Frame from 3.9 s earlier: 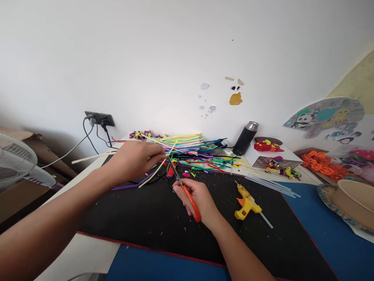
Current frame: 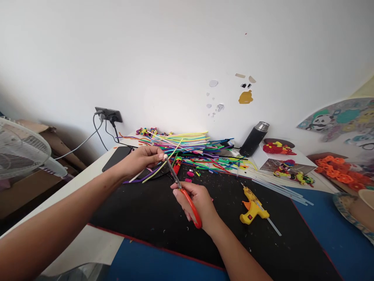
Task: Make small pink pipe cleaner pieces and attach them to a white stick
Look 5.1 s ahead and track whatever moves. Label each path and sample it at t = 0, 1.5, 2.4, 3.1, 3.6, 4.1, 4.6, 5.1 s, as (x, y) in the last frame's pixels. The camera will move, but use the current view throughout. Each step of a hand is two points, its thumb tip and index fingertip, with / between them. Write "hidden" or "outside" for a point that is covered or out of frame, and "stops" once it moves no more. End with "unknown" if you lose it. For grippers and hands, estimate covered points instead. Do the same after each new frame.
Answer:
scissors with red and yellow handles: (184, 193) (184, 192) (183, 194) (178, 199) (176, 202) (184, 192) (185, 193) (192, 187)
cream-white pipe cleaner stick: (161, 158) (160, 160) (131, 161) (148, 168) (133, 167) (160, 160) (160, 161) (173, 150)
left hand: (166, 155)/(159, 162) (168, 159)/(162, 168) (164, 165)/(160, 168) (162, 168)/(156, 171) (161, 175)/(155, 175) (166, 160)/(163, 165) (168, 159)/(163, 164) (182, 149)/(175, 154)
right hand: (172, 191)/(169, 189) (173, 191)/(170, 189) (171, 194)/(169, 191) (172, 200)/(170, 201) (168, 205)/(165, 202) (172, 193)/(171, 190) (172, 193)/(170, 191) (185, 180)/(176, 185)

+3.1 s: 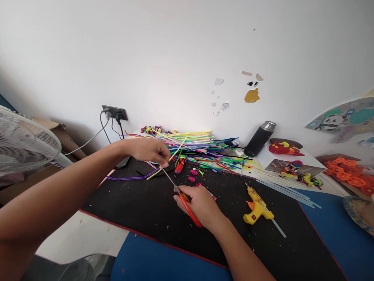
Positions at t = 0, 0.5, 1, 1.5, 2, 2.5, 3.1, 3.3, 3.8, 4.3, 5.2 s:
scissors with red and yellow handles: (182, 197) (179, 199) (188, 190) (188, 191) (196, 185) (200, 188) (183, 196) (180, 195) (217, 198) (222, 191) (216, 204)
cream-white pipe cleaner stick: (153, 165) (139, 164) (165, 158) (164, 159) (177, 148) (174, 157) (157, 142) (151, 144) (149, 129) (150, 130) (170, 139)
left hand: (166, 166)/(161, 168) (165, 172)/(159, 172) (170, 158)/(167, 163) (173, 157)/(167, 162) (187, 147)/(179, 152) (191, 147)/(182, 151) (162, 118)/(153, 126) (164, 119)/(158, 125) (178, 127)/(169, 140) (184, 136)/(172, 149) (199, 156)/(194, 168)
right hand: (176, 198)/(174, 198) (171, 202)/(168, 199) (176, 190)/(175, 188) (176, 190)/(174, 188) (189, 177)/(180, 182) (191, 181)/(181, 188) (176, 202)/(166, 205) (168, 198)/(163, 199) (204, 192)/(211, 197) (212, 190)/(222, 188) (200, 170)/(199, 172)

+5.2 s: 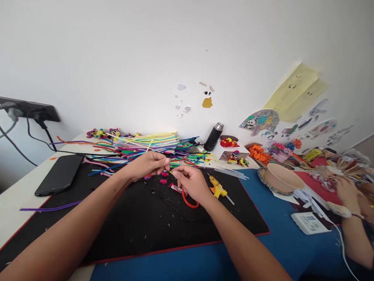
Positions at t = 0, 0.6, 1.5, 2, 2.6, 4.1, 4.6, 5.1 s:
cream-white pipe cleaner stick: (140, 146) (172, 168) (178, 171) (176, 172) (175, 173) (159, 196) (155, 196) (154, 201)
left hand: (173, 159)/(168, 171) (174, 165)/(168, 177) (181, 174)/(172, 174) (180, 174)/(171, 174) (177, 175)/(168, 175) (181, 172)/(176, 181) (179, 169)/(174, 178) (179, 173)/(175, 182)
right hand: (174, 172)/(172, 174) (174, 167)/(173, 170) (180, 168)/(176, 170) (180, 169)/(176, 173) (178, 170)/(177, 176) (182, 166)/(176, 167) (179, 168)/(177, 165) (179, 169)/(176, 167)

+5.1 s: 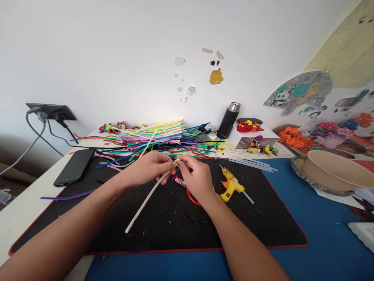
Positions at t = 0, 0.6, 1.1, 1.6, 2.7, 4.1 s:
cream-white pipe cleaner stick: (147, 198) (146, 196) (148, 195) (148, 194) (141, 184) (155, 183)
pink lighter: (181, 182) (181, 182) (181, 182) (181, 182) (176, 185) (174, 164)
left hand: (177, 166)/(172, 177) (176, 168)/(171, 178) (177, 166)/(170, 177) (177, 169)/(171, 177) (170, 157)/(166, 166) (173, 153)/(173, 163)
right hand: (178, 161)/(176, 159) (179, 162)/(175, 161) (177, 162)/(175, 160) (178, 162)/(176, 162) (178, 185)/(179, 184) (169, 166)/(175, 169)

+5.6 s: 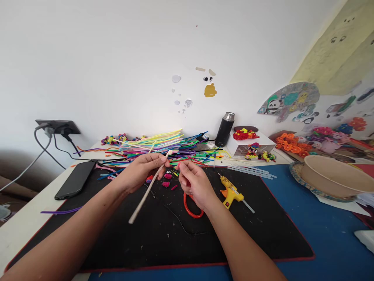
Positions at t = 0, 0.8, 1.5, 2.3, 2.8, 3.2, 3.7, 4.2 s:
cream-white pipe cleaner stick: (150, 187) (152, 183) (148, 170) (160, 182) (150, 196) (146, 197) (144, 196) (143, 195)
pink lighter: (181, 167) (191, 164) (182, 169) (182, 170) (184, 171) (185, 172) (185, 174) (184, 175)
left hand: (169, 158)/(169, 167) (167, 156)/(168, 165) (160, 151)/(160, 153) (175, 169)/(176, 166) (173, 170)/(170, 174) (173, 171)/(167, 177) (174, 173)/(172, 177) (172, 173)/(173, 176)
right hand: (180, 163)/(177, 169) (182, 164)/(189, 170) (173, 169)/(176, 178) (174, 168)/(173, 177) (174, 168)/(175, 180) (174, 168)/(176, 182) (176, 172)/(180, 185) (174, 174)/(181, 186)

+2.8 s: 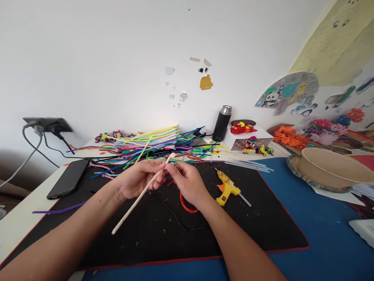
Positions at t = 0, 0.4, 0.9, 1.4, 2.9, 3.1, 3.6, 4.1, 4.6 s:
cream-white pipe cleaner stick: (143, 193) (138, 194) (136, 193) (134, 193) (137, 192) (143, 185) (163, 159) (161, 159) (159, 161)
left hand: (166, 166)/(164, 171) (167, 167)/(161, 173) (167, 169)/(166, 173) (165, 169)/(167, 172) (165, 168)/(165, 173) (166, 165)/(162, 171) (160, 159)/(161, 162) (154, 156)/(162, 159) (153, 157)/(161, 160)
right hand: (167, 164)/(170, 176) (167, 164)/(170, 178) (170, 168)/(174, 181) (168, 170)/(176, 182) (172, 165)/(178, 179) (170, 166)/(177, 180) (170, 165)/(179, 179) (170, 166)/(180, 180) (167, 172)/(176, 183)

